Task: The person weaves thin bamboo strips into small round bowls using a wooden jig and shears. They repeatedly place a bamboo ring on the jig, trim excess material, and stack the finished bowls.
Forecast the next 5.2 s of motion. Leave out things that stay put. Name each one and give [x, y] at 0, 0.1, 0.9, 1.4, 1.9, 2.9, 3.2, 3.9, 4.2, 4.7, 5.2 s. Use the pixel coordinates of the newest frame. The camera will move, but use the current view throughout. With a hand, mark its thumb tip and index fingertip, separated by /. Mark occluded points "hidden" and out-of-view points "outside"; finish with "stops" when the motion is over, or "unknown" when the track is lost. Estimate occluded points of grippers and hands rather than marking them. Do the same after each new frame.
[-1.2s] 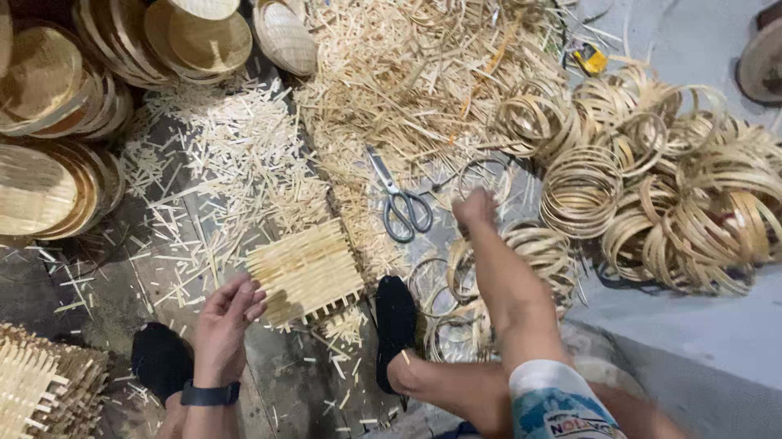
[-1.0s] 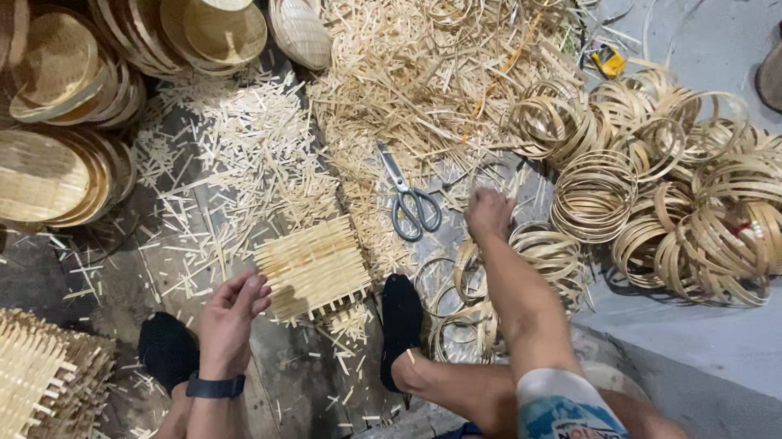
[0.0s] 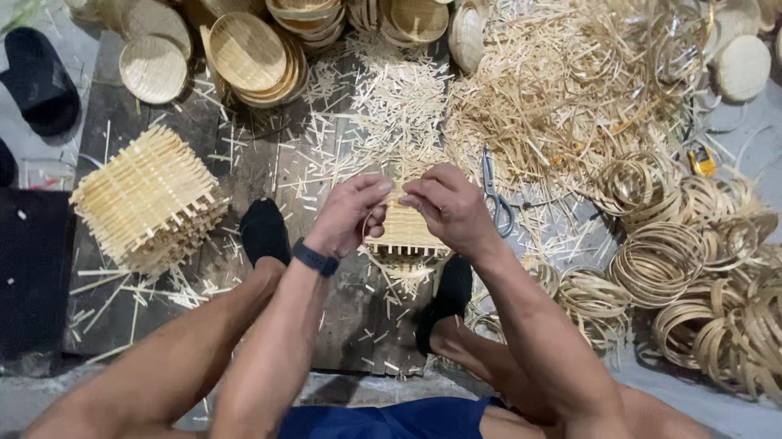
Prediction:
left hand: [383, 176]/[393, 191] [383, 163]/[394, 201] [377, 167]/[390, 199] [351, 171]/[358, 185] [363, 180]/[364, 191] [362, 201]/[355, 197] [360, 203]/[355, 200] [387, 183]/[386, 181] [390, 184]/[390, 182] [393, 187]/[389, 187] [389, 189]/[387, 190]
right hand: [402, 200]/[404, 186] [396, 209]/[398, 196] [403, 205]/[408, 198] [441, 175]/[429, 185] [427, 191]/[430, 201] [421, 206]/[425, 203] [420, 206]/[424, 203] [418, 211]/[421, 209] [413, 214]/[416, 214] [385, 245]/[383, 255] [418, 199]/[422, 208]

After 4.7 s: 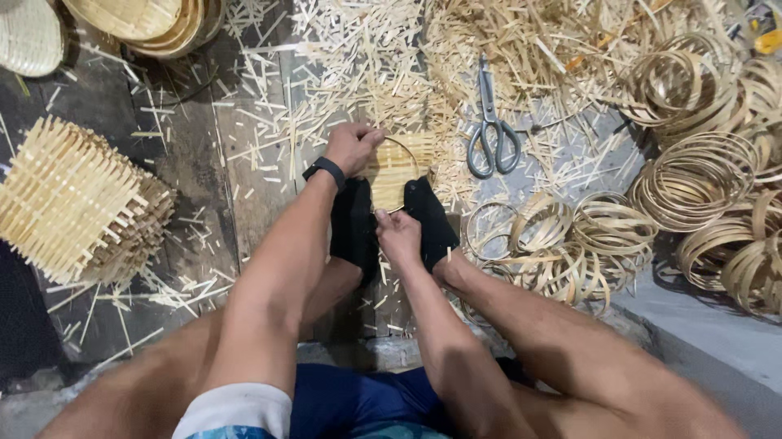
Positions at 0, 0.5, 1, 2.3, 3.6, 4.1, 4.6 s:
woven bamboo mat: [389, 173] [386, 168] [388, 175] [397, 159] stops
grey-handled metal shears: [490, 119] [490, 119] [490, 119] [474, 179] [449, 177] [444, 172] [452, 171]
left hand: [379, 136]/[376, 135] [377, 137]/[375, 138] [380, 152]/[378, 135] [398, 200]/[380, 156] [405, 204]/[400, 164] [410, 197]/[389, 157] [401, 204]/[403, 162]
right hand: [379, 210]/[378, 222] [412, 148]/[419, 158] [468, 126]/[462, 142] [457, 203]/[464, 207] [461, 195]/[482, 177] [461, 188]/[479, 174] [469, 183]/[485, 170]

